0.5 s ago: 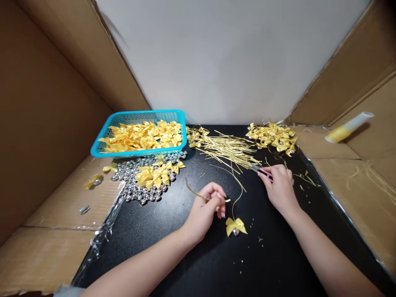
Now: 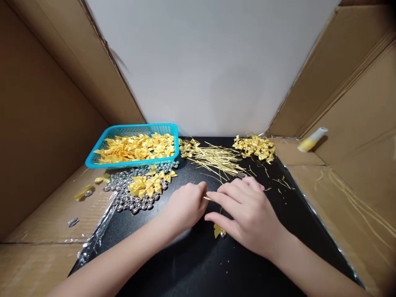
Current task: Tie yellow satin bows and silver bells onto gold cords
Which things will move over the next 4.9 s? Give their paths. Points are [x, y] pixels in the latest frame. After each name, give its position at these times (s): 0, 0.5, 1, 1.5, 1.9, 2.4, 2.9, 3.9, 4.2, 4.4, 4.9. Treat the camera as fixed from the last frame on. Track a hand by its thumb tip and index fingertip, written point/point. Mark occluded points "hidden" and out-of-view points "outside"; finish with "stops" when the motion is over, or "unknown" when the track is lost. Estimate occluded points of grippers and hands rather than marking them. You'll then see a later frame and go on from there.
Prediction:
gold cord: [207, 199] [219, 212] [220, 204] [221, 200] [222, 202] [222, 205] [222, 207] [221, 211] [223, 211] stops
left hand: [201, 196]/[203, 201] [203, 200]/[208, 199] [213, 208]/[219, 208] [216, 205]/[216, 206] [217, 204]/[217, 207] [220, 207]/[217, 208] [221, 207]/[218, 210] [217, 209]/[219, 208] [222, 210]/[220, 208] [220, 208]/[220, 212] [220, 210]/[220, 212]
right hand: [213, 207]/[208, 198] [226, 202]/[218, 204] [231, 205]/[227, 211] [227, 198]/[226, 200] [227, 198]/[230, 202] [227, 199]/[234, 200] [226, 201]/[232, 201] [224, 205]/[218, 205] [225, 205]/[221, 206] [224, 205]/[220, 207] [225, 205]/[224, 211]

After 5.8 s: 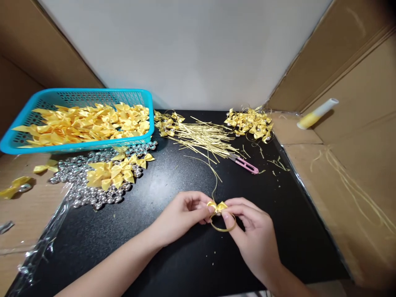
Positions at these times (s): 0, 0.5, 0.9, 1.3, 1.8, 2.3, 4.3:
gold cord: [223, 223] [218, 193] [216, 196] [214, 195] [213, 191] [212, 196] [173, 150]
yellow satin bow with silver bell: [217, 208] [214, 186] [213, 187] [213, 187] [210, 191] [213, 195] [178, 146]
left hand: [218, 210]/[218, 212] [213, 184]/[214, 189] [219, 197]/[217, 193] [217, 192]/[216, 194] [212, 194]/[213, 197] [213, 199]/[214, 206] [179, 150]/[178, 151]
right hand: [224, 213]/[221, 218] [218, 186]/[217, 192] [216, 190]/[215, 193] [217, 190]/[216, 193] [217, 196]/[209, 184] [217, 192]/[216, 201] unknown

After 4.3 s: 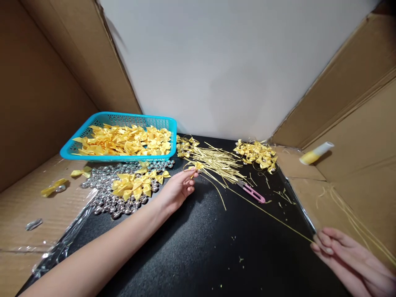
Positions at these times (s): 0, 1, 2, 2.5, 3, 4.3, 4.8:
gold cord: [192, 170] [201, 257] [217, 223] [217, 209] [212, 197] [209, 200] [210, 201]
yellow satin bow with silver bell: [197, 167] [220, 267] [224, 219] [223, 211] [220, 198] [220, 202] [221, 203]
needle with yellow thread: [260, 208] [236, 207] [239, 144] [270, 144] [267, 221] [227, 212] [227, 213]
left hand: [197, 171]/[195, 171] [220, 258]/[219, 253] [228, 220]/[223, 224] [224, 212]/[221, 213] [220, 201]/[216, 203] [220, 204]/[219, 206] [221, 204]/[220, 207]

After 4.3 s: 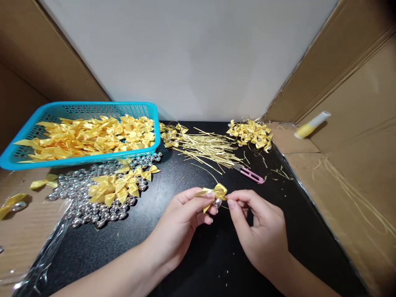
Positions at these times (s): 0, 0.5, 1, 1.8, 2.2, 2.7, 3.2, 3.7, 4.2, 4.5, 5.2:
gold cord: [205, 195] [206, 195] [207, 196] [207, 197] [206, 196] [207, 198] [206, 202] stops
left hand: [218, 197]/[217, 199] [219, 196]/[217, 200] [219, 198]/[218, 200] [221, 200]/[219, 205] [222, 200]/[221, 205] [223, 201]/[221, 206] [226, 203]/[222, 212] stops

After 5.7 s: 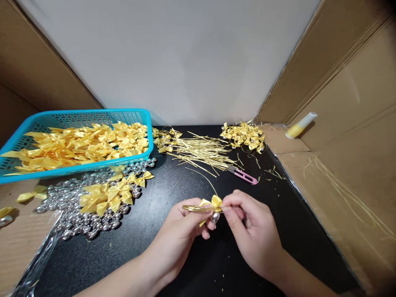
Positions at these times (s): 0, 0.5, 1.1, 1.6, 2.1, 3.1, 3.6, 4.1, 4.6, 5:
gold cord: [197, 208] [199, 206] [200, 207] [199, 212] [202, 211] [193, 195] [199, 201] [208, 202] [207, 198] [200, 196]
yellow satin bow with silver bell: [213, 205] [213, 206] [213, 206] [214, 209] [213, 209] [206, 197] [207, 199] [207, 200] [206, 199] [204, 194]
needle with yellow thread: hidden hidden hidden hidden hidden [214, 212] [216, 202] [213, 208] [211, 213] [212, 210]
left hand: [217, 210]/[214, 220] [216, 209]/[212, 219] [217, 210]/[213, 218] [219, 213]/[214, 223] [220, 213]/[216, 222] [208, 198]/[206, 206] [209, 202]/[207, 208] [210, 204]/[208, 211] [210, 203]/[207, 210] [206, 196]/[204, 202]
right hand: [227, 206]/[223, 215] [228, 206]/[223, 216] [222, 204]/[219, 214] [223, 207]/[221, 218] [223, 210]/[219, 219] [217, 199]/[216, 206] [217, 210]/[211, 208] [214, 204]/[209, 206] [214, 200]/[208, 203] [227, 217]/[219, 220]

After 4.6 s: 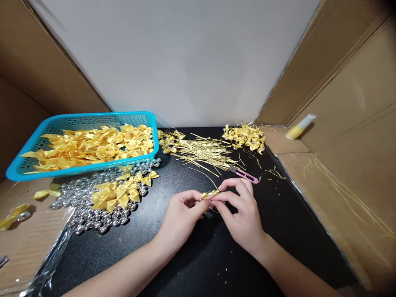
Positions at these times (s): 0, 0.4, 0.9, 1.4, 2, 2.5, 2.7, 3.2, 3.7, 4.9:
gold cord: [210, 196] [203, 194] [196, 186] [195, 185] [203, 195] [204, 194] [207, 196] [206, 197] [207, 196] [212, 198]
yellow satin bow with silver bell: [210, 196] [207, 192] [201, 184] [200, 183] [214, 199] [214, 200] [216, 204] stops
needle with yellow thread: [214, 210] [215, 206] [245, 199] [248, 210] [230, 204] [227, 205] [227, 205] [227, 205] [229, 208] [219, 218]
left hand: [214, 200]/[210, 207] [209, 193]/[208, 199] [202, 186]/[201, 191] [203, 185]/[202, 188] [217, 200]/[216, 205] [218, 198]/[216, 208] [220, 201]/[217, 211] stops
right hand: [217, 197]/[211, 200] [230, 212]/[222, 214] [304, 221]/[284, 218] [304, 209]/[303, 216] [220, 207]/[217, 201] [223, 205]/[223, 199] [222, 206]/[220, 201] [220, 207]/[222, 210] [221, 206]/[223, 207] [226, 206]/[222, 206]

